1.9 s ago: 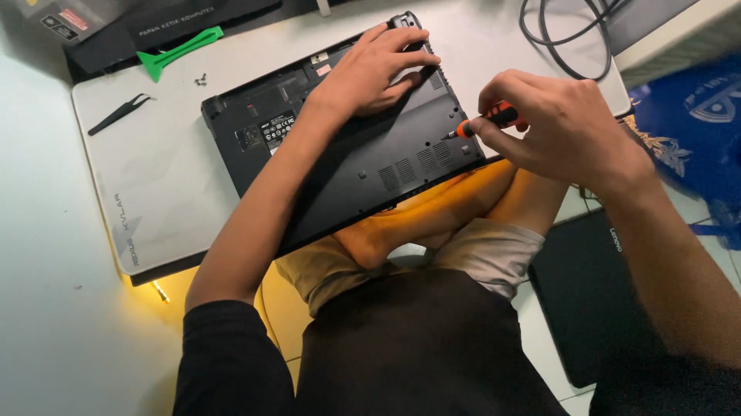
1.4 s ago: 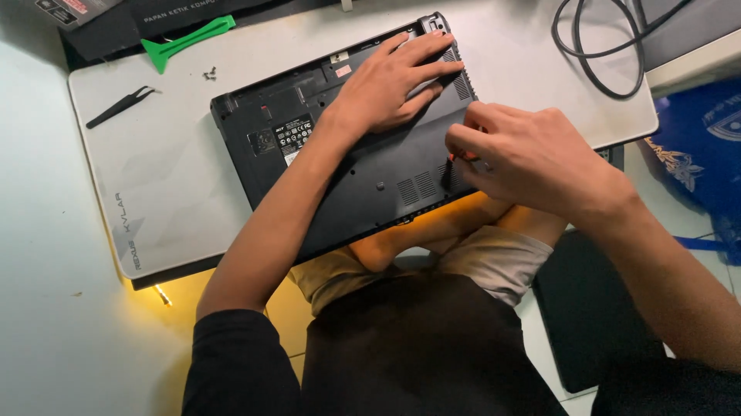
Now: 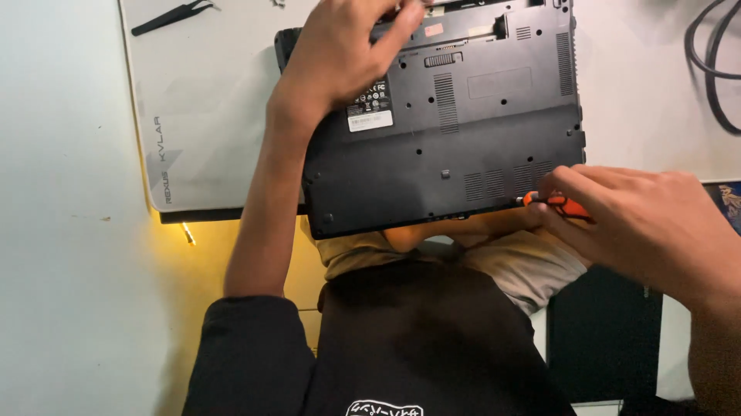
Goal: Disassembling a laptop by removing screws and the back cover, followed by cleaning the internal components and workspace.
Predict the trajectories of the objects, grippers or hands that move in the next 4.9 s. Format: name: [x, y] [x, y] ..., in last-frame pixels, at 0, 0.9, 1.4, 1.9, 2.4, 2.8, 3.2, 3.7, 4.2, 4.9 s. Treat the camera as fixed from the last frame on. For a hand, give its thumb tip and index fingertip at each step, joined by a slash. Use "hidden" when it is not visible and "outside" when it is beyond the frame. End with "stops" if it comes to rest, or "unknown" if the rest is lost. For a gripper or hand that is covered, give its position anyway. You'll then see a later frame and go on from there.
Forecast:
orange and black screwdriver: [556, 205] [448, 50] [590, 3] [585, 19] [610, 35] stops
black laptop back cover: hidden [423, 95] [426, 94] [429, 104] [436, 112] [436, 106] [449, 113] [489, 145] [573, 260] [663, 163]
laptop body: hidden [427, 100] [428, 97] [429, 104] hidden hidden hidden hidden [392, 112] [392, 112]
right hand: [534, 221]/[557, 196] [473, 100]/[481, 89] [601, 38]/[610, 15] [568, 56]/[577, 56] [548, 68]/[577, 62] [569, 68]/[590, 48] [580, 67]/[620, 14] [682, 103]/[667, 69] [689, 314]/[683, 292] [724, 235]/[723, 208]

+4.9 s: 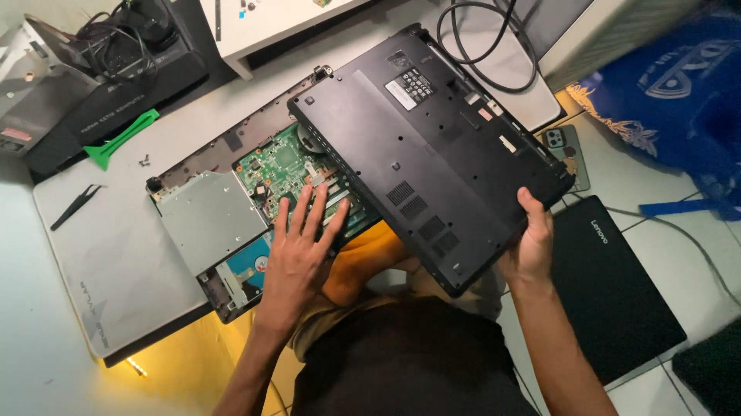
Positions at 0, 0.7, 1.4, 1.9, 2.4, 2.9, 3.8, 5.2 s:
orange and black screwdriver: [320, 102] [320, 102] [320, 102] [320, 102] [320, 102] [320, 102] [320, 102] [299, 113]
black laptop back cover: [431, 156] [431, 108] [426, 92] [426, 92] [426, 92] [426, 92] [425, 74] [420, 81]
looped black cable: [489, 44] [489, 44] [489, 44] [512, 51] [501, 32] stops
left hand: [330, 249]/[348, 202] [290, 265]/[313, 229] [307, 276]/[314, 231] [423, 232]/[405, 169] [389, 202]/[399, 179] [246, 314]/[144, 274] [353, 242]/[349, 228] [296, 138]/[285, 153]
right hand: [522, 183]/[517, 162] [517, 140]/[517, 134] [551, 96]/[568, 101] [547, 78]/[538, 95] [517, 121]/[569, 65] [380, 213]/[373, 159] [455, 169]/[427, 140] [431, 188]/[410, 159]

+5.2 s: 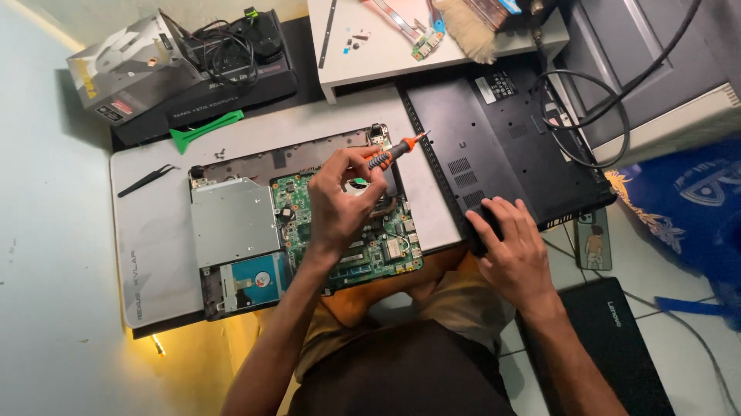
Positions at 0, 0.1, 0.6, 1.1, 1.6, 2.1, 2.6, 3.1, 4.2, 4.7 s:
orange and black screwdriver: [391, 154] [395, 166] [405, 177] [379, 122] [417, 110] [391, 106] [368, 126] [395, 104] [379, 109] [376, 112]
black laptop back cover: [504, 150] [505, 179] stops
laptop body: [301, 225] [301, 225] [301, 225] [317, 219] stops
left hand: [377, 172]/[365, 183] [385, 182]/[371, 193] [343, 247]/[331, 237] [251, 266]/[214, 229] [242, 243]/[218, 202] [317, 218]/[279, 173] [313, 278]/[266, 240] [244, 213]/[208, 168] [219, 146]/[224, 150] [214, 146]/[219, 150]
right hand: [478, 241]/[468, 212] [482, 251]/[465, 214] [416, 169]/[402, 167] [383, 123]/[377, 123] [419, 114]/[412, 116] [402, 111]/[400, 120] [377, 128]/[378, 130] [401, 112]/[398, 114] [381, 120]/[381, 112] [378, 120]/[375, 114]

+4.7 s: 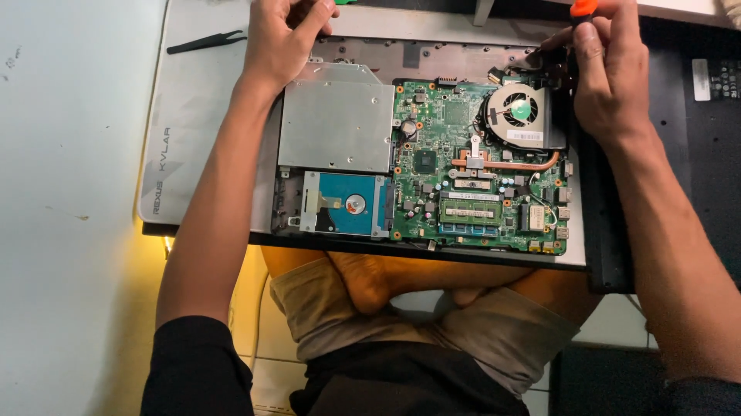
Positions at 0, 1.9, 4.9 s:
right hand: [583, 26]/[577, 17] [578, 29]/[572, 17] [603, 20]/[613, 22]

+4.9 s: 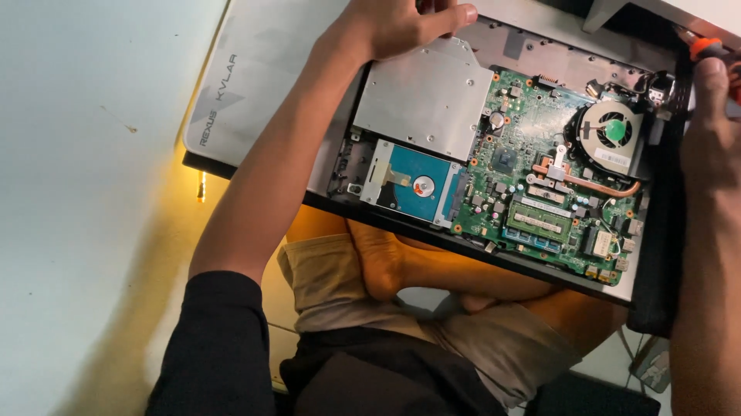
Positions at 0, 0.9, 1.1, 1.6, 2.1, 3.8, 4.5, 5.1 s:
orange and black screwdriver: [706, 51] outside outside outside outside [407, 20] [326, 85] [310, 72]
left hand: [475, 12]/[445, 34] outside outside outside outside outside [324, 23]/[294, 59] [385, 128]/[359, 81]
right hand: [712, 64]/[717, 69] outside outside outside outside outside unknown

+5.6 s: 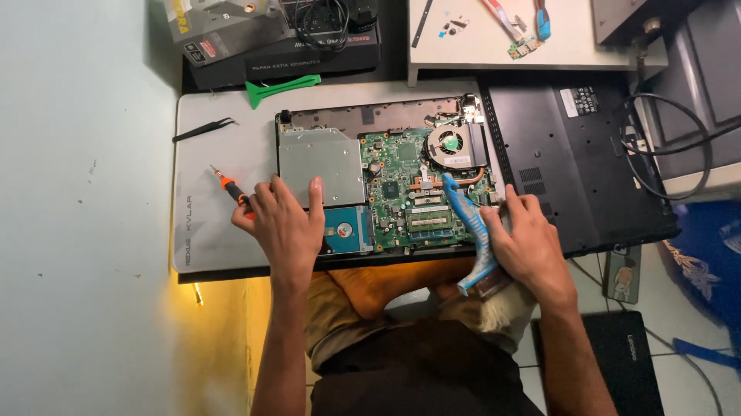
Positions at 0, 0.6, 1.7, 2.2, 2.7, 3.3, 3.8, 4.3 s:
laptop body: [388, 179] [399, 177] [581, 173] [571, 176] [592, 158] [577, 174] [581, 154] [571, 162]
blue-handled paintbrush: [484, 254] [518, 221] [601, 310] [597, 291] [671, 324] [466, 75] [382, 149] [453, 178]
left hand: [318, 181]/[275, 180] [320, 156]/[290, 171] [544, 84]/[513, 76] [560, 75]/[518, 66] [544, 201]/[505, 156] [592, 237]/[526, 203] [559, 256]/[569, 226] [577, 231]/[522, 194]
right hand: [483, 210]/[507, 189] [519, 183]/[499, 198] [623, 272]/[605, 278] [612, 281]/[615, 266] [674, 334]/[673, 309] [506, 75]/[468, 66] [412, 166]/[388, 145] [471, 189]/[455, 173]

